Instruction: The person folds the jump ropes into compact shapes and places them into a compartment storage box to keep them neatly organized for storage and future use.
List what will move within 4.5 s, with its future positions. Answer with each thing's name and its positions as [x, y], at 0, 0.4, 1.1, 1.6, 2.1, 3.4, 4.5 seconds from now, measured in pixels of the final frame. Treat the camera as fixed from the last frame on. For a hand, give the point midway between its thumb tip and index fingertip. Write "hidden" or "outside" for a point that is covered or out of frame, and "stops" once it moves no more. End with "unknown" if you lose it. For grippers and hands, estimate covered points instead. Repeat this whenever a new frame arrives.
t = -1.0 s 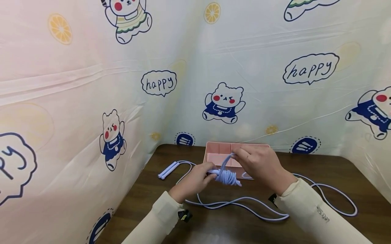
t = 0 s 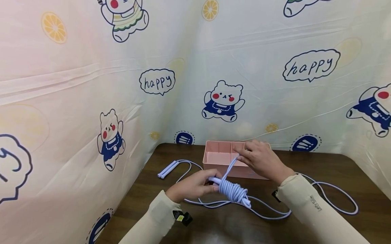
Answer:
lavender jump rope: [232, 191] [229, 179] [223, 159] [222, 162] [221, 170] [222, 160] [219, 159]
left hand: [215, 187] [213, 178] [206, 163] [205, 163] [210, 169] [204, 161] [200, 159]
right hand: [230, 155] [228, 164] [216, 188] [213, 195] [216, 181] [226, 177] [221, 196]

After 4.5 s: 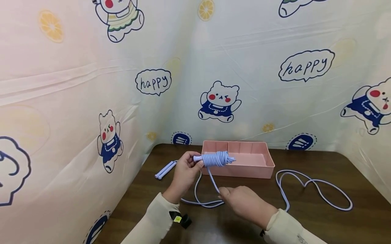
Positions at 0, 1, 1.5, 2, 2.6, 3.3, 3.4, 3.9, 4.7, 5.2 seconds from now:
lavender jump rope: [215, 159] [224, 183] [225, 197] [220, 174] [213, 160] [213, 156] [215, 155] [216, 157] [219, 163] [220, 162]
left hand: [196, 159] [209, 176] [207, 185] [201, 171] [196, 163] [197, 161] [198, 162] [206, 168] [211, 178] [214, 181]
right hand: [217, 197] [224, 174] [222, 173] unknown

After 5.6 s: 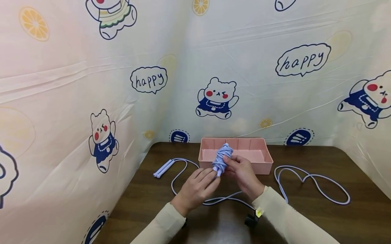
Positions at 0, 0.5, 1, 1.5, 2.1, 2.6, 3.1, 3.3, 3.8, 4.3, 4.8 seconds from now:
lavender jump rope: [222, 158] [234, 152] [245, 143] [251, 148] [249, 153] [246, 153] [245, 154] [243, 154] [241, 155] stops
left hand: [211, 179] [184, 165] [162, 163] [163, 168] [163, 170] stops
right hand: [219, 157] [231, 149] [241, 140] [246, 145] [246, 154] [242, 152] [242, 152] [240, 154] [239, 153] [237, 152] [234, 144]

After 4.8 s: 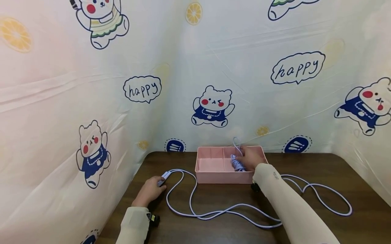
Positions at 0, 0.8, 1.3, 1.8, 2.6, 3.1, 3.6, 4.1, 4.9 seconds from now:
lavender jump rope: [237, 163] [239, 164] [240, 159] [242, 160] [245, 162] [247, 162] [250, 176] [243, 175] [243, 175]
left hand: [159, 184] [159, 184] [159, 184] [159, 184] [159, 184] [158, 180] [159, 185] [159, 186] [170, 182]
right hand: [231, 153] [232, 162] [239, 160] [241, 161] [244, 165] [245, 161] [250, 158] [243, 163] [228, 165]

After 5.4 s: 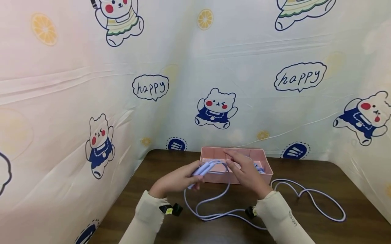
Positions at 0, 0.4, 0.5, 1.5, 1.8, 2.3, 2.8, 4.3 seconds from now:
lavender jump rope: [205, 171] [213, 179] [215, 181] [219, 182] [217, 189] [215, 187] [204, 176] [219, 175]
left hand: [199, 174] [212, 180] [214, 180] [217, 180] [218, 185] [219, 186] [206, 174] [215, 174]
right hand: [219, 157] [222, 170] [224, 171] [231, 165] [228, 169] [225, 171] [238, 170] [220, 186]

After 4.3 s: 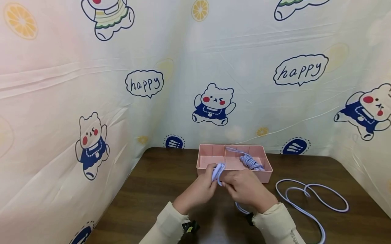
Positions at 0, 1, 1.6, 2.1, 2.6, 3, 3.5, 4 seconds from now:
lavender jump rope: [218, 174] [206, 163] [208, 167] [208, 171] [201, 163] [203, 162] [218, 174] [221, 188]
left hand: [213, 173] [206, 161] [207, 166] [210, 166] [203, 163] [203, 160] [216, 179] [223, 192]
right hand: [218, 186] [225, 163] [228, 157] [233, 159] [228, 162] [218, 175] [215, 182] [214, 181]

